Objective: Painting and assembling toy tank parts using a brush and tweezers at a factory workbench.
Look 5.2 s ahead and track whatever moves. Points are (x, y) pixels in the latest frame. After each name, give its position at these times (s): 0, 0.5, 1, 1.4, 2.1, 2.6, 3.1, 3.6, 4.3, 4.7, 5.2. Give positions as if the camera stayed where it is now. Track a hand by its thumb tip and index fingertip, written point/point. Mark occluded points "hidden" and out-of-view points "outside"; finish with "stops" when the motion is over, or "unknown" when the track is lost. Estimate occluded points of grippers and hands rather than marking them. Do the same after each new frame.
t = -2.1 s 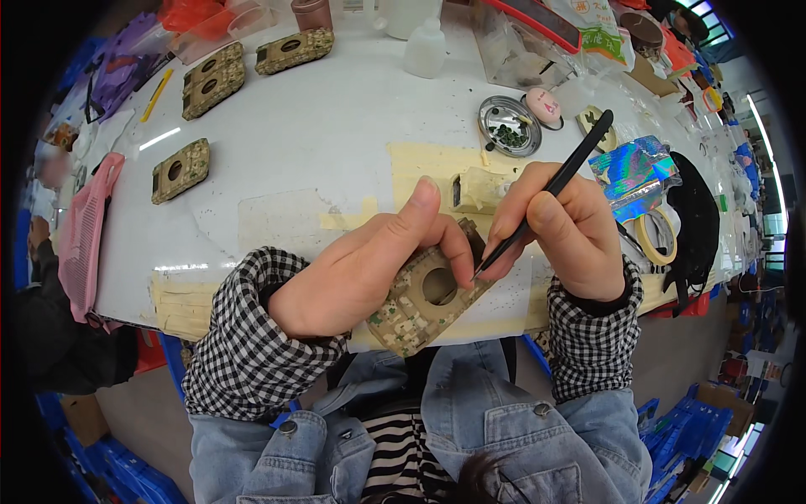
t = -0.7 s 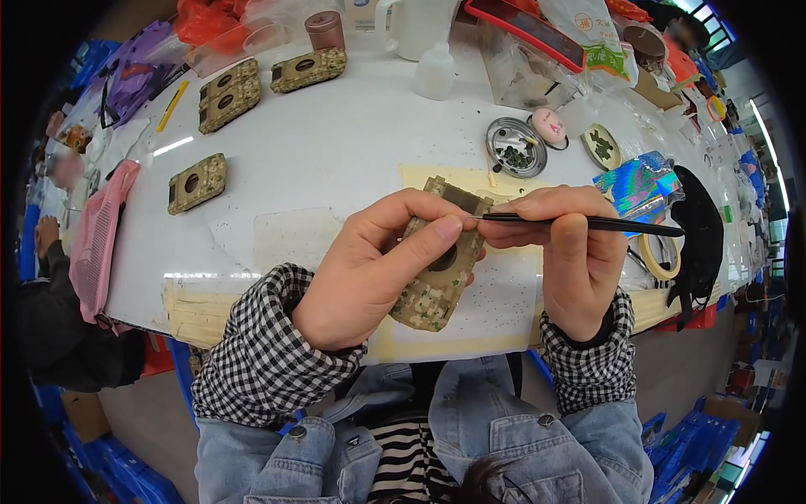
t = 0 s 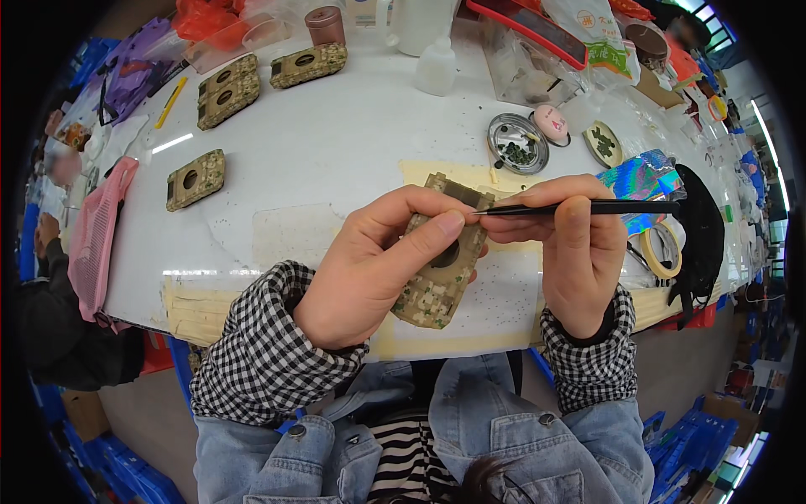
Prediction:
camouflage toy tank hull: (443, 252) hidden hidden hidden (442, 252) (443, 253) (444, 252) (429, 240) (427, 253) stops
black tweezers: (578, 208) (577, 207) (575, 206) (574, 204) (573, 203) (572, 203) (570, 200) (583, 210) (552, 180) (555, 181) (557, 190)
right hand: (582, 197)/(529, 193) (580, 197)/(528, 193) (578, 198)/(526, 195) (572, 195)/(525, 192) (568, 194)/(524, 194) (568, 192)/(523, 193) (577, 186)/(527, 190) (576, 206)/(520, 226) (495, 222)/(474, 239) (489, 238)/(468, 240) (483, 254)/(467, 244)

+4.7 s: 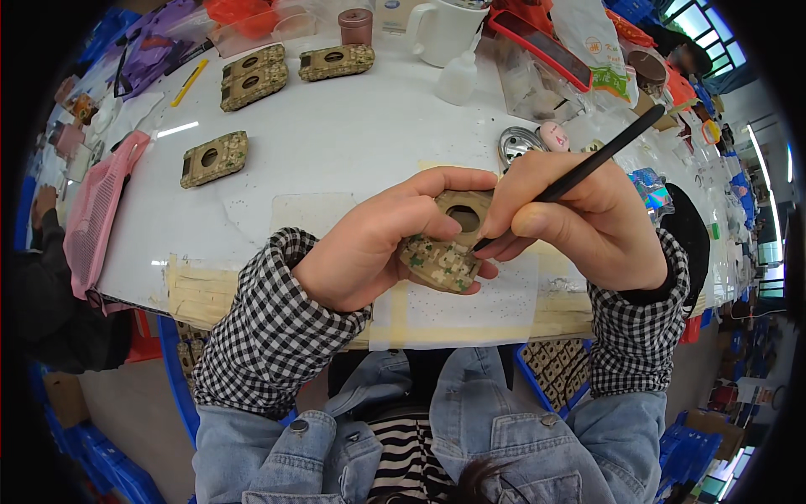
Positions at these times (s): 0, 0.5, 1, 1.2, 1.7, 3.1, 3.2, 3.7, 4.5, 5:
camouflage toy tank hull: (451, 239) (449, 240) (451, 224) (439, 205) (442, 180) (450, 195) stops
black tweezers: (570, 179) (572, 186) (601, 183) (612, 209) (591, 227) (591, 228) (590, 229) (587, 231) (588, 231) (604, 223)
left hand: (454, 220)/(491, 193) (455, 220)/(491, 194) (443, 190)/(486, 172) (424, 168)/(469, 154) (407, 147)/(443, 123) (392, 143)/(442, 146) (392, 144)/(441, 146) (395, 143)/(439, 146) (397, 144)/(442, 145) (409, 149)/(448, 146)
right hand: (519, 220)/(495, 224) (514, 232)/(495, 228) (590, 191)/(533, 185) (612, 217)/(562, 183) (568, 229)/(555, 193) (558, 222)/(530, 206) (552, 223)/(528, 207) (539, 222)/(521, 205) (536, 223)/(519, 206) (609, 217)/(554, 196)

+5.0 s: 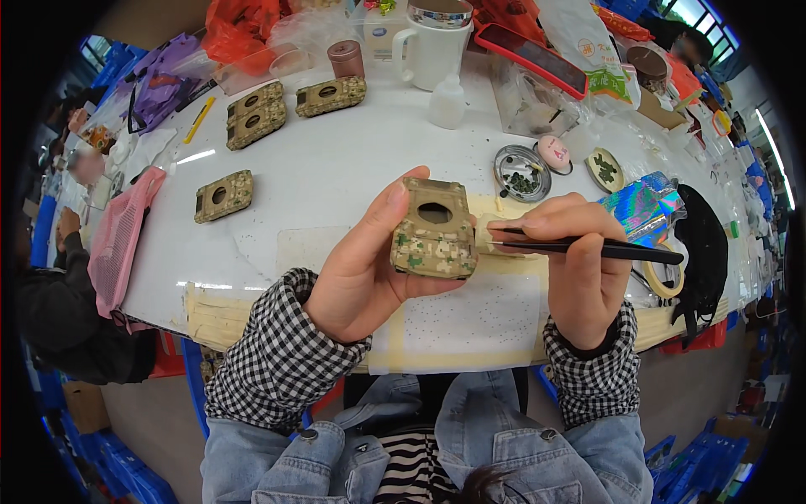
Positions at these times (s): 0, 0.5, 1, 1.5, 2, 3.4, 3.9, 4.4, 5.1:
camouflage toy tank hull: (435, 228) (429, 206) (434, 183) (443, 202) (458, 230) hidden (460, 235) (437, 223) (436, 191)
black tweezers: (586, 246) (620, 244) (562, 253) (585, 250) (588, 249) (582, 249) (582, 248) (581, 240) (585, 235)
left hand: (390, 185)/(435, 176) (387, 169)/(426, 148) (378, 137)/(424, 131) (390, 152)/(443, 162) (408, 165)/(463, 184) unknown
right hand: (589, 240)/(533, 221) (586, 213)/(577, 202) (528, 246)/(536, 222) (545, 232)/(555, 217) (553, 223)/(546, 214) (546, 224)/(539, 213) (548, 223)/(540, 213) (548, 206)/(558, 206) (550, 201)/(557, 182)

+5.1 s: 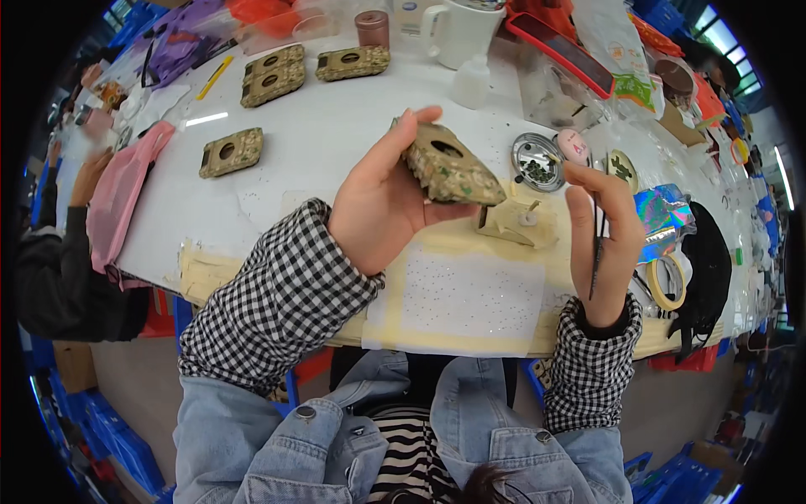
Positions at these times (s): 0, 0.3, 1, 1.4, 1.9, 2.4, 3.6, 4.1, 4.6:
camouflage toy tank hull: (451, 165) (348, 140) (325, 166) (325, 166) (325, 166) (248, 194) (268, 415) (259, 424) hidden
camouflage toy tank hull: (232, 152) (232, 152) (232, 152) (224, 177) (318, 228) (258, 251) (282, 416) (274, 427) hidden
black tweezers: (597, 229) (604, 225) (608, 230) (612, 228) (616, 229) (617, 223) (629, 228) (624, 230) (630, 239)
left hand: (399, 115)/(440, 117) (333, 125)/(325, 108) (229, 176)/(212, 131) (223, 205)/(226, 157) (304, 257)/(312, 204) (257, 267)/(230, 200) (294, 430)/(275, 426) (160, 290)/(149, 289) (283, 104)/(272, 89)
right hand: (565, 190)/(575, 173) (577, 185)/(579, 175) (586, 185)/(584, 184) (591, 184)/(588, 183) (600, 186)/(591, 181) (599, 178)/(590, 175) (614, 177)/(603, 169) (610, 184)/(597, 181) (622, 195)/(609, 190)

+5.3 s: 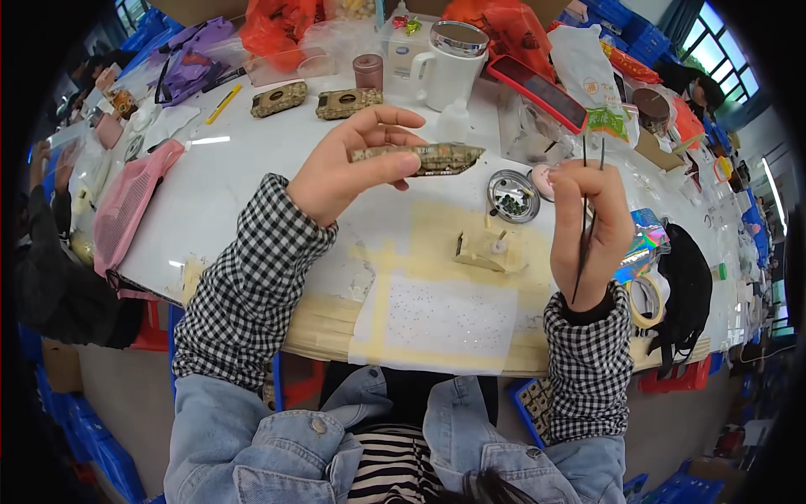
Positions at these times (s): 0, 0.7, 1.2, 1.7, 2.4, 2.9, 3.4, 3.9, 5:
camouflage toy tank hull: (418, 160) (441, 201) (439, 203) (418, 183) (421, 191) (446, 220) (449, 221) (448, 220) (435, 194)
black tweezers: (587, 222) (532, 244) (526, 245) (560, 239) (562, 243) (550, 253) (543, 254) (541, 254) (530, 331)
left hand: (410, 158)/(420, 122) (428, 205)/(433, 160) (425, 197)/(427, 161) (387, 161)/(424, 155) (391, 163)/(431, 159) (421, 188)/(447, 173) (425, 190)/(453, 177) (425, 189)/(453, 176) (405, 165)/(434, 153)
right hand: (548, 187)/(559, 180) (493, 230)/(507, 199) (489, 234)/(500, 204) (529, 210)/(530, 201) (526, 232)/(533, 222) (500, 231)/(507, 215) (493, 234)/(504, 221) (492, 232)/(501, 220) (517, 353)/(540, 289)

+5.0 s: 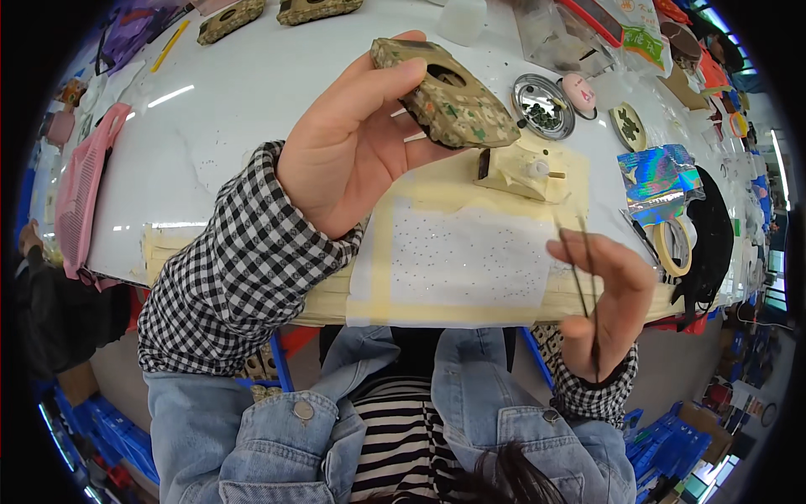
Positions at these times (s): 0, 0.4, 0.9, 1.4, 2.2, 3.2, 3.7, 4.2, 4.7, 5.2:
black tweezers: (587, 296) (539, 263) (524, 257) (524, 255) stops
left hand: (399, 54)/(440, 42) (404, 58)/(436, 47) (407, 58)/(436, 50) (389, 54)/(447, 47) (408, 55)/(443, 47) (396, 56)/(450, 53) (387, 56)/(452, 59) unknown
right hand: (572, 328)/(597, 236) (495, 270)/(495, 256) (478, 261)/(480, 250) (479, 257)/(480, 249) (481, 257)/(481, 248) (486, 253)/(483, 247) (488, 250)/(485, 247) (489, 246)/(486, 243) (486, 250)/(484, 243) (483, 253)/(483, 245)

